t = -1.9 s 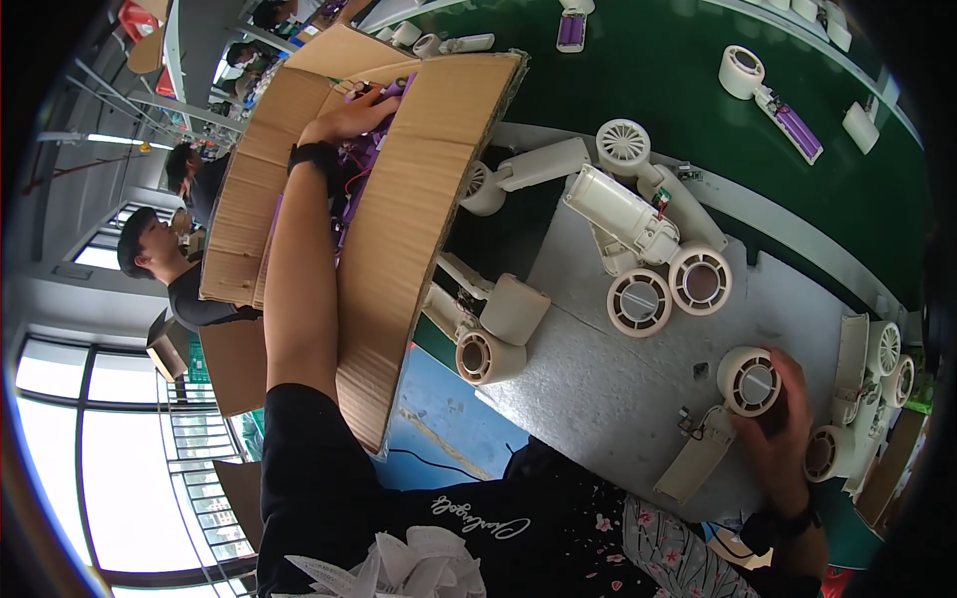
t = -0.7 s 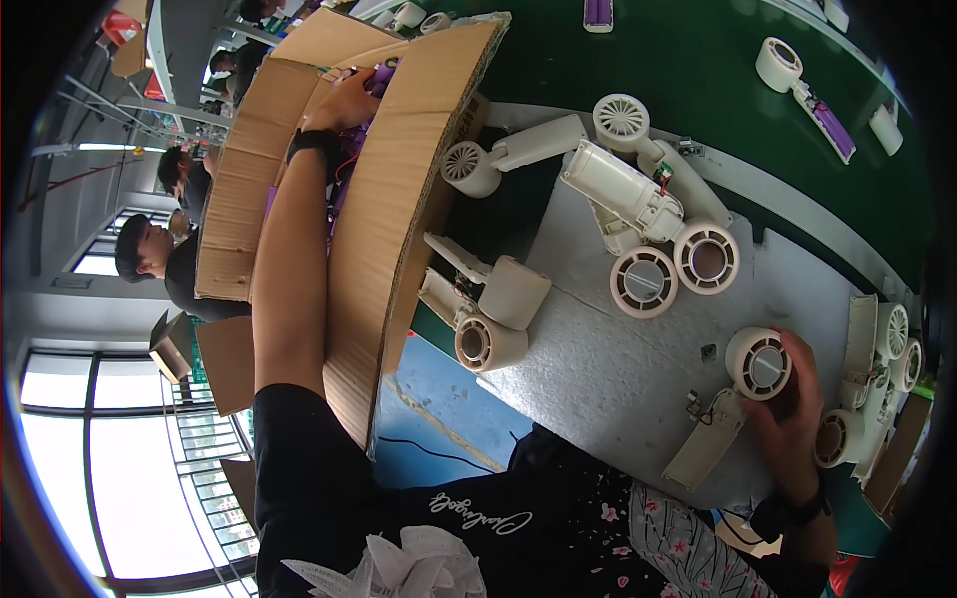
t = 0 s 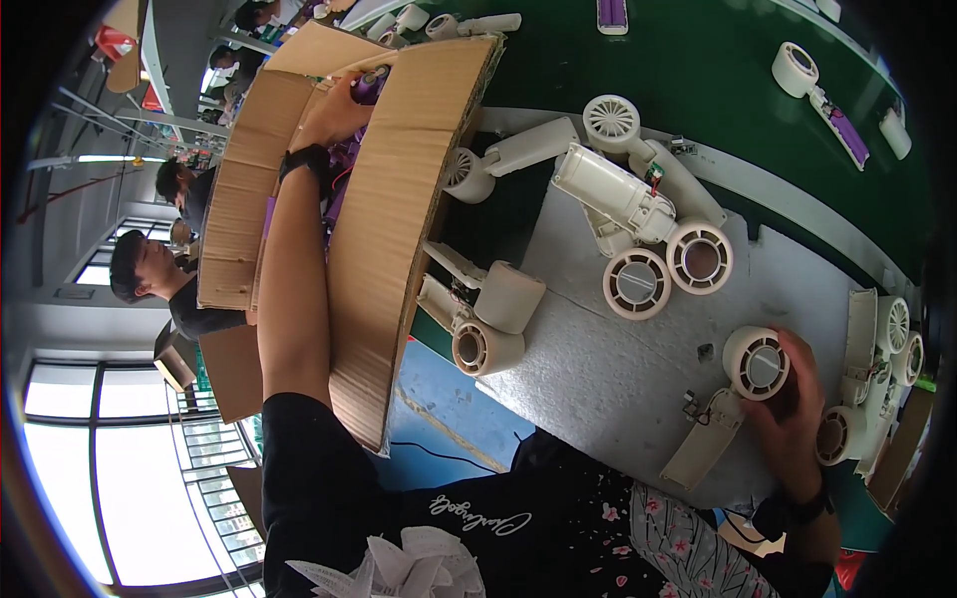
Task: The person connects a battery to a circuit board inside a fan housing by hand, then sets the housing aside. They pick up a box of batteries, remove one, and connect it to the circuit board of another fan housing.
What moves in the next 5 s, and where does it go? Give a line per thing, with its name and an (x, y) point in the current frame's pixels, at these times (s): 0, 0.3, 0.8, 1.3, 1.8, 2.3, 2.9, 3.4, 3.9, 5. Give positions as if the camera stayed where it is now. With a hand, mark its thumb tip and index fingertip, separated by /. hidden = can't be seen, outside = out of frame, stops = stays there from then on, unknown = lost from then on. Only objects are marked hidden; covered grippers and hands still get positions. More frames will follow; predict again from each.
bunch of purple battery packs: (368, 85) (368, 82) (363, 85) (360, 78) (362, 78) (356, 76) (340, 75) (318, 91) (274, 89) (498, 391)
white fan housing with circuit board: (734, 395) (736, 393) (732, 394) (732, 395) (733, 395) (733, 395) (733, 394) (736, 389) (735, 383) (731, 374)
left hand: (384, 100)/(358, 73) (393, 95)/(365, 70) (380, 90)/(363, 74) (383, 85)/(350, 76) (378, 87)/(349, 73) (359, 92)/(335, 83) (355, 91)/(336, 86) (337, 83)/(334, 78) (272, 76)/(266, 72) (502, 353)/(477, 293)
right hand: (747, 405)/(777, 336) (748, 405)/(776, 337) (746, 403)/(775, 335) (745, 405)/(776, 337) (746, 404)/(776, 336) (745, 403)/(775, 335) (747, 402)/(777, 336) (748, 396)/(777, 328) (745, 386)/(773, 320) (744, 366)/(772, 301)

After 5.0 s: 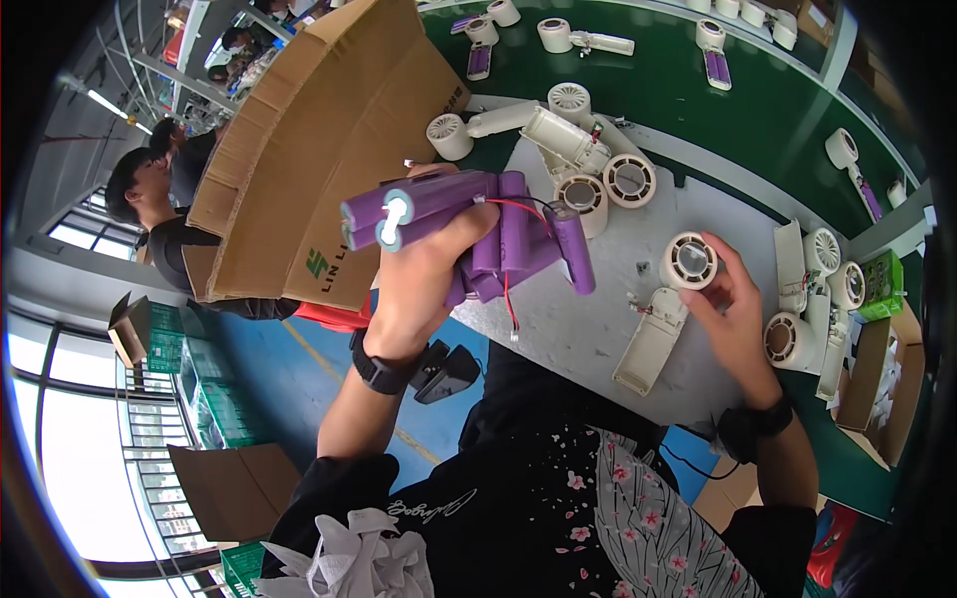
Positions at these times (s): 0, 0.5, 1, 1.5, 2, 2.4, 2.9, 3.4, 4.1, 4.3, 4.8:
bunch of purple battery packs: (476, 227) (522, 223) (518, 220) (521, 212) (523, 214) (531, 217) stops
purple battery pack with wires: hidden hidden hidden hidden hidden (506, 249) (544, 281) (539, 283) (618, 364) (621, 369) (628, 384)
white fan housing with open handle: (577, 39) (577, 39) (577, 39) (577, 39) (577, 39) (577, 39) (577, 39) (577, 39) (577, 39) (577, 39) (660, 112)
left hand: (480, 203)/(463, 173) (547, 212)/(514, 186) (543, 213)/(469, 152) (527, 199)/(515, 157) (489, 234)/(524, 198) (511, 238)/(529, 223) (570, 273)/(574, 256) (565, 296)/(563, 234) (640, 364)/(649, 349) (642, 368)/(655, 355) (645, 390)/(662, 377)
right hand: (684, 291)/(702, 234) (682, 301)/(701, 241) (689, 304)/(706, 244) (687, 306)/(707, 245) (687, 307)/(707, 245) (687, 308)/(708, 246) (686, 306)/(708, 244) (688, 311)/(708, 248) (761, 178)/(752, 130) (743, 91)/(735, 67) (747, 152)/(752, 146)

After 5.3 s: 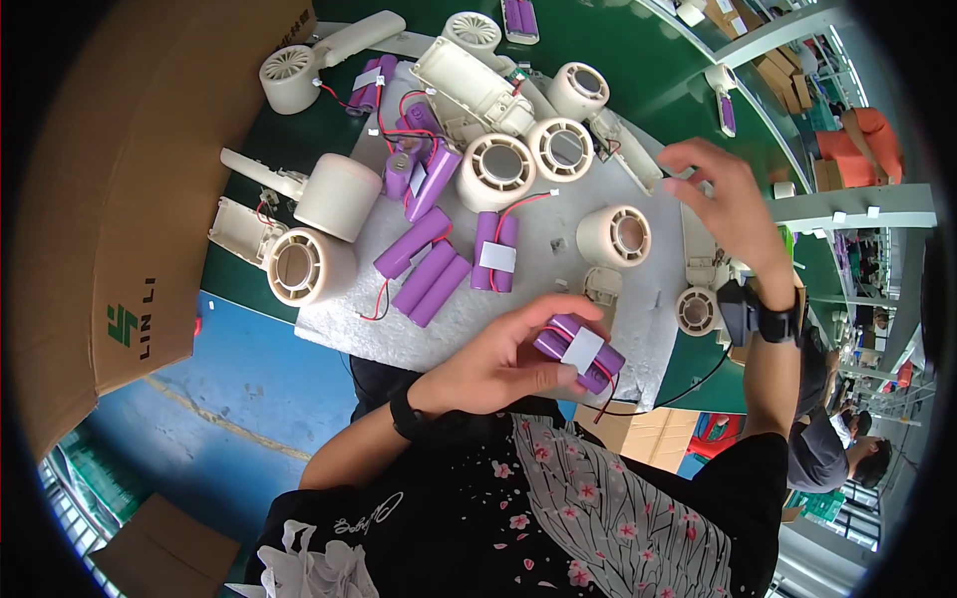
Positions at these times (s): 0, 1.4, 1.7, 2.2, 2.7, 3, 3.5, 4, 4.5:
purple battery pack with wires: (579, 353) (676, 346) (638, 333) (627, 338) (629, 337) (626, 336) hidden hidden hidden
white fan housing with circuit board: (606, 272) (606, 272) (606, 272) (604, 282) (604, 283) (603, 282) (603, 282) (600, 289) (598, 292)
left hand: (576, 383)/(600, 323) (568, 311)/(596, 288) (563, 321)/(588, 302) (561, 333)/(586, 302) (561, 338)/(588, 313) (571, 328)/(594, 305) (571, 334)/(586, 313) (585, 335)/(585, 319) (583, 336)/(588, 319)
right hand: (676, 188)/(669, 162) (690, 306)/(677, 306) (594, 319)/(600, 296) (587, 327)/(595, 315) (596, 332)/(597, 318) (594, 331)/(596, 316) (599, 331)/(603, 310) (589, 341)/(592, 321) (592, 345)/(595, 336)

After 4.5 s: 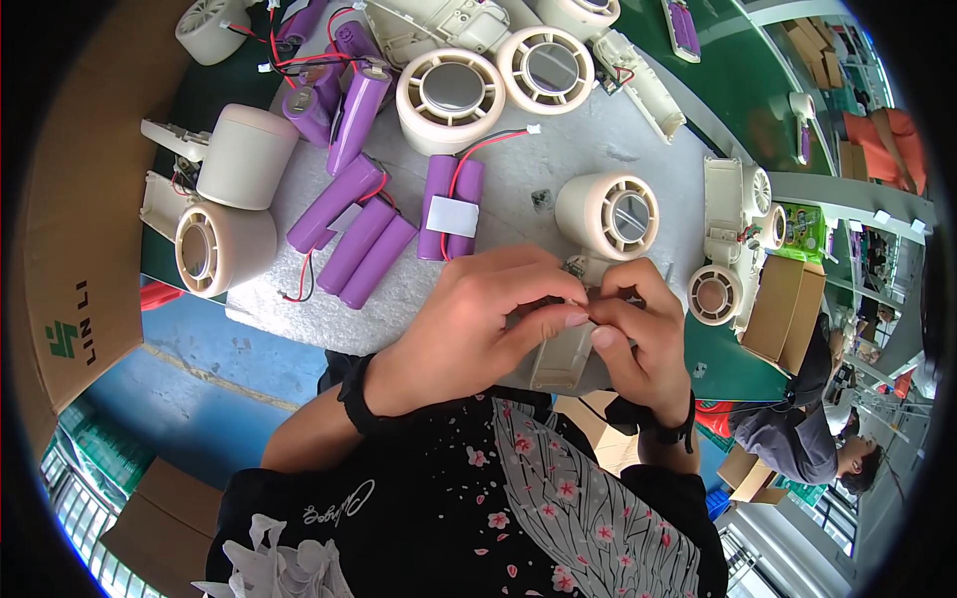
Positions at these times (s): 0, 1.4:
left hand: (572, 316)/(579, 296) (552, 315)/(586, 257)

